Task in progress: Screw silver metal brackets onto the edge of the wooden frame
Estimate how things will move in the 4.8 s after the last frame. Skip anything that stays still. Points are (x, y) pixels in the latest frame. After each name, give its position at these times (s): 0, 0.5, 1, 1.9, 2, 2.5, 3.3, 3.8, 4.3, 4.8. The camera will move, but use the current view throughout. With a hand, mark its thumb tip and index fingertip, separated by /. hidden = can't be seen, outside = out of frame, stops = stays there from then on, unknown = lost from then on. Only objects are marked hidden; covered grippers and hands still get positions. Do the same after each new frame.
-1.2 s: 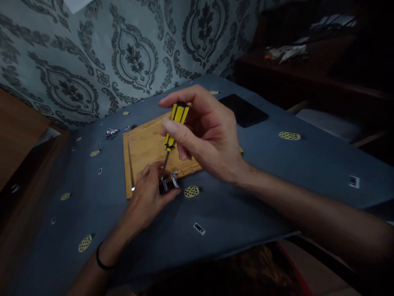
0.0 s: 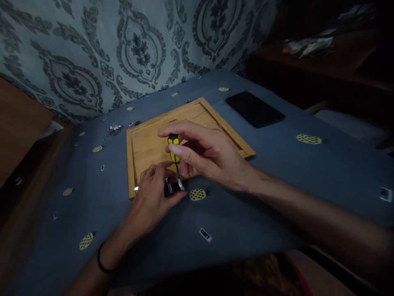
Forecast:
yellow and black screwdriver: (175, 154) (179, 147) (181, 144) (180, 145) (181, 145) (181, 146) (176, 148) (192, 133) (183, 145) (177, 149)
right hand: (169, 150)/(157, 140) (170, 145)/(169, 138) (174, 137)/(176, 135) (172, 139)/(176, 134) (173, 138)/(177, 133) (173, 140)/(176, 135) (170, 150)/(164, 140) (177, 127)/(200, 127) (170, 145)/(182, 140) (168, 152)/(164, 142)

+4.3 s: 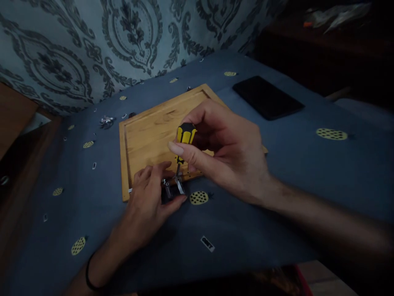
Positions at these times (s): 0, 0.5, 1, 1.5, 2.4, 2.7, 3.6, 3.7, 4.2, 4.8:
yellow and black screwdriver: (183, 147) (174, 152) (172, 157) (161, 156) (125, 185) (141, 181) (167, 177) (167, 178) (148, 169) (167, 163)
left hand: (178, 191)/(171, 164) (178, 191)/(174, 165) (179, 193)/(175, 166) (180, 193)/(174, 171) (180, 192)/(175, 174) (178, 192)/(174, 177) (180, 193)/(173, 169) (180, 193)/(173, 169) (180, 192)/(174, 174) (180, 192)/(174, 167)
right hand: (165, 147)/(181, 140) (163, 157)/(157, 143) (157, 161)/(162, 149) (150, 163)/(151, 156) (86, 139)/(152, 185) (105, 120)/(159, 171) (156, 115)/(203, 175) (153, 117)/(200, 174) (141, 148)/(135, 163) (139, 172)/(161, 168)

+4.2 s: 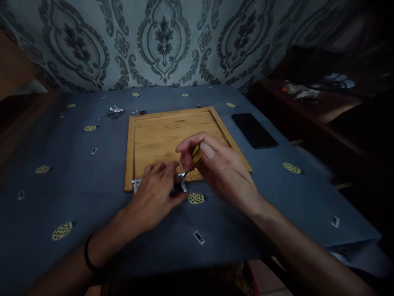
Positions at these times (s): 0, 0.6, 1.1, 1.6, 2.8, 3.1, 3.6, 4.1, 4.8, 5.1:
yellow and black screwdriver: (195, 159) (204, 158) (210, 159) (226, 153) (240, 154) (227, 157) (216, 160) (210, 161) (240, 152) (221, 158)
right hand: (198, 141)/(179, 152) (182, 160)/(194, 162) (198, 164)/(214, 160) (212, 153)/(235, 158) (218, 153)/(241, 159) (206, 156)/(233, 162) (198, 165)/(222, 167) (198, 169)/(198, 162) (215, 153)/(238, 164) (200, 164)/(220, 169)

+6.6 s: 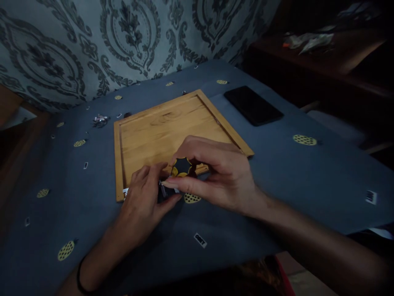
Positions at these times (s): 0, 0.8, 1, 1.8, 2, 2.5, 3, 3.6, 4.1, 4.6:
yellow and black screwdriver: (180, 169) (175, 159) (203, 145) (186, 152) (182, 153) (177, 156) (173, 153) (173, 157) stops
left hand: (175, 189)/(171, 168) (174, 189)/(169, 170) (174, 189)/(169, 166) (173, 190)/(168, 168) (173, 191)/(169, 167) (168, 176)/(159, 153) (182, 153)/(186, 150) (177, 155)/(177, 158) (174, 149)/(179, 149) (174, 150)/(176, 151)
right hand: (162, 182)/(175, 176) (158, 167)/(189, 171) (167, 154)/(210, 163) (168, 159)/(191, 163) (166, 157)/(188, 162) (164, 158)/(188, 167) (170, 157)/(185, 168) (177, 192)/(175, 187) (168, 194)/(178, 200) (161, 197)/(177, 199)

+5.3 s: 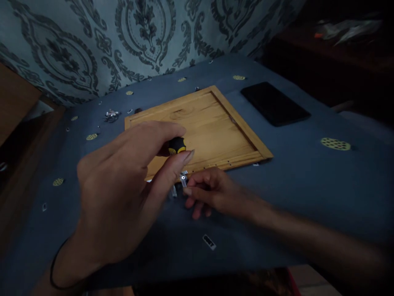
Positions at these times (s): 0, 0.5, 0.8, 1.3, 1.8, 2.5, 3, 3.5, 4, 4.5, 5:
yellow and black screwdriver: (177, 151) (178, 152) (178, 152) (179, 152) (181, 153) (185, 159) (190, 168) (184, 171) (173, 165) (169, 169) (176, 166)
left hand: (188, 148)/(188, 138) (188, 150)/(189, 142) (185, 149)/(187, 138) (185, 152)/(199, 142) (195, 147)/(200, 136) (214, 97)/(217, 136) unknown

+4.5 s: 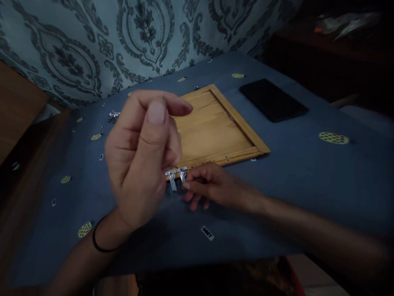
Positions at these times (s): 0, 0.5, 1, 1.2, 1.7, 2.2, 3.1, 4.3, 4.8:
yellow and black screwdriver: (161, 155) (169, 155) (172, 154) (172, 153) (172, 152) (177, 153) (161, 150) (170, 151) (164, 148)
left hand: (159, 80)/(192, 112) (175, 100)/(197, 120) (179, 101)/(198, 122) (179, 103)/(200, 124) (180, 103)/(200, 114) (206, 95)/(213, 119) (174, 90)/(183, 112) (189, 115)/(187, 107) (179, 107)/(182, 103)

